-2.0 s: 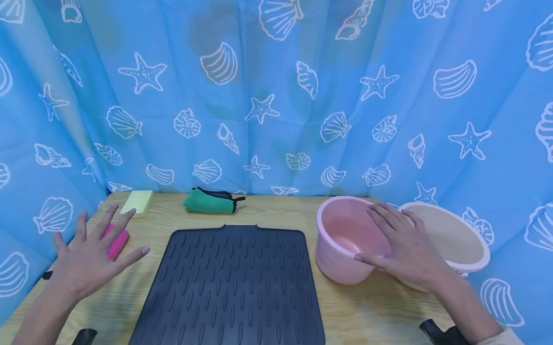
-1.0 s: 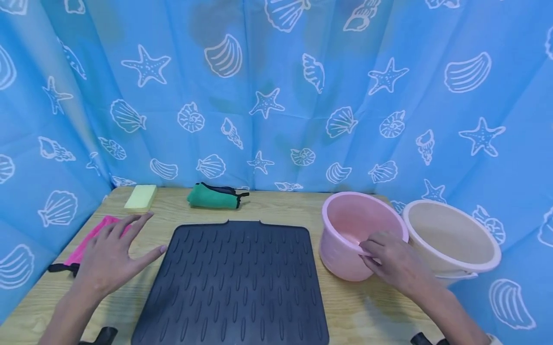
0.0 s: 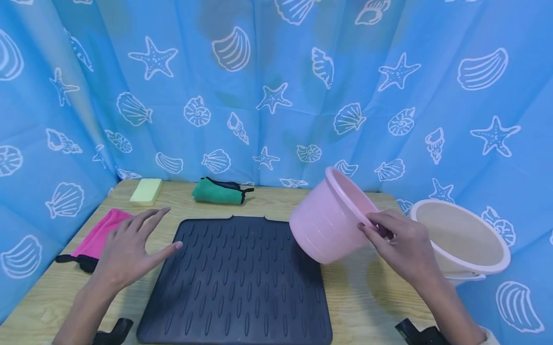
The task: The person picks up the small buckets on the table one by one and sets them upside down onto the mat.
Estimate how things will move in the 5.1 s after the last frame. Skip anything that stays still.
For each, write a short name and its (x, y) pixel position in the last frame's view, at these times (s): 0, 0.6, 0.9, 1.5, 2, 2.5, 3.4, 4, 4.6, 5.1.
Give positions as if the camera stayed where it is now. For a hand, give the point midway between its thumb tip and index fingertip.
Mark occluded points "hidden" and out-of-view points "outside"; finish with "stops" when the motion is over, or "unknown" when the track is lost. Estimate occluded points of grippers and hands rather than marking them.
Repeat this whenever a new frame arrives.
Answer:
small pink bucket: (331, 218) (309, 212) (296, 208) (265, 205) (247, 203) (234, 204) (181, 208) (149, 210) (134, 215) (130, 216)
left hand: (183, 223) (200, 221) (212, 218) (223, 212) (219, 206) (210, 202) (156, 206) (125, 203) (120, 202) (122, 199)
right hand: (363, 223) (347, 215) (334, 210) (306, 209) (291, 210) (279, 213) (297, 246) (299, 283) (304, 300) (306, 311)

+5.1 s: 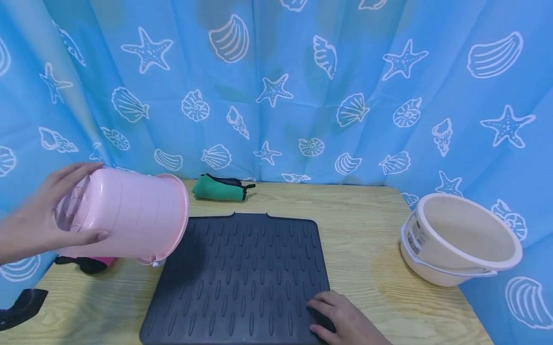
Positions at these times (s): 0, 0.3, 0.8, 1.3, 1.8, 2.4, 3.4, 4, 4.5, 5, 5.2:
small pink bucket: (127, 217) (133, 217) (170, 219) (187, 222) (197, 223) (203, 227) stops
left hand: (118, 199) (130, 197) (166, 198) (188, 199) (205, 200) (223, 203) (236, 205) (252, 211) (282, 273) (285, 298) (285, 303)

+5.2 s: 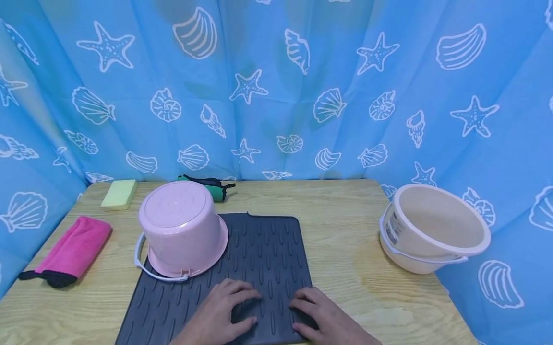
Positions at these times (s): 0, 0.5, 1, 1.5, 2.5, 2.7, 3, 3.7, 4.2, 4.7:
small beige bucket: (434, 229) (434, 229) (434, 229) (434, 229) (427, 223) (410, 218) (392, 214) (360, 209) (343, 203) (325, 199)
right hand: (292, 309) (322, 280) (372, 242) (416, 235) (426, 234) (418, 233) (402, 230) (373, 222) (358, 218) (343, 213)

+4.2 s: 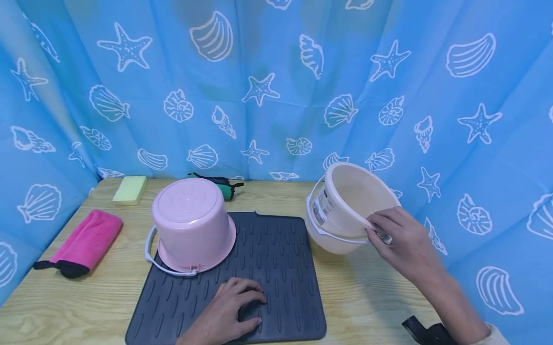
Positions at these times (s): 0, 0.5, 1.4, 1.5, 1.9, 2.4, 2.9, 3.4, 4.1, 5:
small beige bucket: (352, 208) (334, 204) (310, 196) (309, 196) (302, 196) (299, 195) (295, 190) (292, 188) (285, 188) (278, 195)
left hand: (270, 307) (270, 304) (266, 218) (268, 213) (274, 196) (276, 195) (269, 188) (269, 185) stops
right hand: (367, 223) (352, 218) (340, 207) (340, 207) (338, 208) (339, 209) (340, 211) (335, 246) (306, 287) (300, 309)

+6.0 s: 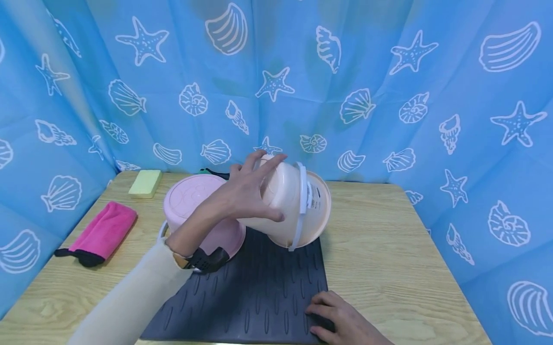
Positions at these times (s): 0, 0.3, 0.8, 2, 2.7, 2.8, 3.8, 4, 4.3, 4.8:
small beige bucket: (286, 201) (286, 205) (287, 210) (284, 214) stops
left hand: (289, 183) (294, 186) (298, 190) (303, 193) (309, 193) (310, 193) (315, 199) (316, 200) (316, 200) (308, 198)

